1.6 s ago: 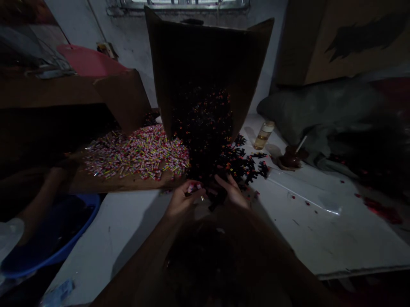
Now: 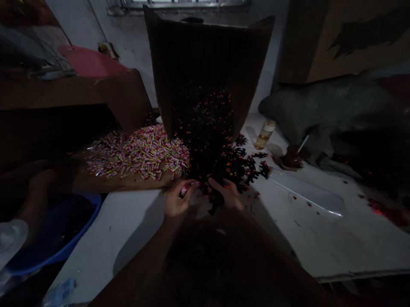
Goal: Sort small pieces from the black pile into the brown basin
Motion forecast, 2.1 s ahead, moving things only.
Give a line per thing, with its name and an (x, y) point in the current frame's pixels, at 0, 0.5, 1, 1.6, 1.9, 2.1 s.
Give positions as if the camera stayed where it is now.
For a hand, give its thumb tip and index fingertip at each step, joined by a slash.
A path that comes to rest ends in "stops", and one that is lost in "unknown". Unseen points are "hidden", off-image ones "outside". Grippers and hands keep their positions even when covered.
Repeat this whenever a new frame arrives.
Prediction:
handful of pink and yellow striped tubes: (184, 189) (178, 194) (195, 198) (221, 204) stops
bunch of black plastic pieces: (215, 197) (243, 191) (242, 181) (247, 196) stops
left hand: (195, 184)/(197, 185) (193, 188)/(195, 191) (214, 206)/(212, 211) (224, 205)/(227, 205) (223, 205)/(226, 206) (221, 204)/(226, 209)
right hand: (208, 179)/(208, 179) (246, 165)/(237, 176) (241, 164)/(241, 168) (261, 156)/(269, 184) stops

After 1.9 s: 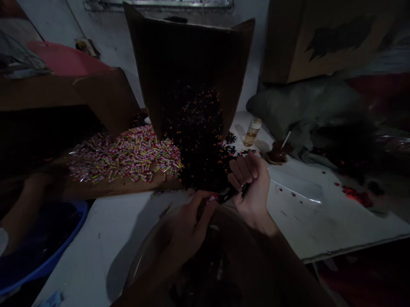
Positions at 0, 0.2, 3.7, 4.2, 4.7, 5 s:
handful of pink and yellow striped tubes: (211, 200) (211, 198) hidden hidden hidden (165, 202)
right hand: (248, 151)/(256, 178) (247, 152)/(256, 178) (205, 157)/(210, 154) (213, 145)/(212, 145) (205, 155)/(206, 156) (197, 187)/(195, 183)

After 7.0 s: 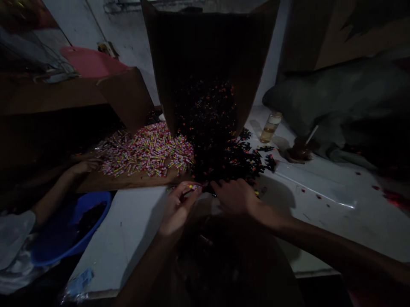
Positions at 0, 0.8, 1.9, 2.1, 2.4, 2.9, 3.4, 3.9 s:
handful of pink and yellow striped tubes: (189, 189) (182, 193) (189, 189) (191, 190) (192, 191) (191, 192) (187, 188) (179, 166)
bunch of black plastic pieces: (210, 188) (218, 185) (213, 195) (211, 195) (207, 194) (205, 194) (211, 192) (253, 182)
left hand: (204, 187)/(201, 188) (189, 191)/(189, 192) (203, 190)/(201, 189) (204, 190)/(201, 191) (205, 190)/(203, 193) (207, 189)/(203, 189) (199, 187)/(194, 191) (183, 169)/(183, 169)
right hand: (220, 195)/(213, 187) (212, 187)/(210, 183) (212, 197)/(208, 192) (215, 197)/(209, 192) (217, 197)/(211, 192) (213, 197)/(210, 192) (209, 200)/(212, 189) (244, 163)/(242, 181)

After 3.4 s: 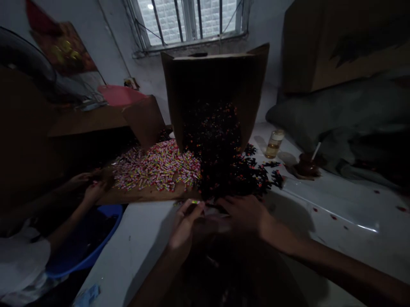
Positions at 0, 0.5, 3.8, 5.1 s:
handful of pink and yellow striped tubes: (193, 203) (186, 181) (207, 191) (211, 193)
bunch of black plastic pieces: (217, 207) (257, 198) (237, 199) (235, 203)
left hand: (204, 202)/(201, 206) (190, 184)/(190, 184) (216, 176)/(214, 180) (225, 187)/(220, 193)
right hand: (215, 215)/(217, 205) (247, 180)/(247, 197) (231, 190)/(229, 192) (231, 198)/(227, 197)

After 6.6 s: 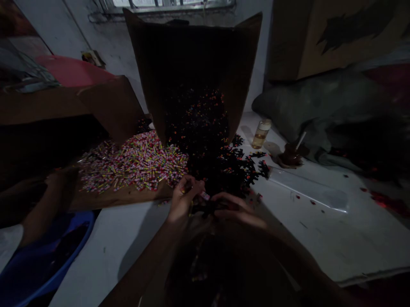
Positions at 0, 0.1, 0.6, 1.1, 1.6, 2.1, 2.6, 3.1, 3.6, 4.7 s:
handful of pink and yellow striped tubes: (195, 190) (195, 191) (191, 190) (190, 192) (189, 195) (190, 198) (189, 202) (190, 202) (192, 203) (191, 197)
left hand: (205, 180)/(195, 186) (208, 182)/(197, 187) (201, 178)/(191, 186) (202, 182)/(192, 187) (200, 184)/(191, 190) (201, 188)/(192, 190) (198, 188)/(190, 193) (200, 188)/(191, 195) (203, 189)/(193, 197) (198, 177)/(199, 185)
right hand: (215, 212)/(214, 203) (211, 211)/(208, 206) (218, 211)/(212, 203) (214, 192)/(212, 207) (212, 195)/(206, 201) (214, 199)/(207, 206) (211, 199)/(200, 204) (208, 203)/(202, 210) (207, 202)/(202, 211) (227, 187)/(215, 182)

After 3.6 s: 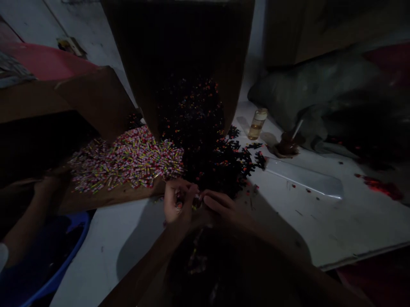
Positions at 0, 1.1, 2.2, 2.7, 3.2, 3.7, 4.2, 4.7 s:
handful of pink and yellow striped tubes: (186, 200) (186, 193) (193, 190) (207, 195) (206, 196) (192, 194) (178, 192) (177, 195)
left hand: (197, 185)/(187, 193) (192, 172)/(194, 180) (209, 182)/(204, 184) (217, 192)/(211, 200) (218, 191)/(212, 200) (220, 201)/(217, 208) (179, 166)/(181, 176) (184, 169)/(181, 183)
right hand: (202, 198)/(198, 207) (224, 180)/(211, 176) (228, 154)/(226, 164) (237, 148)/(229, 159) (244, 149)/(234, 165) (241, 150)/(232, 169) (205, 205)/(201, 197) (212, 185)/(212, 190)

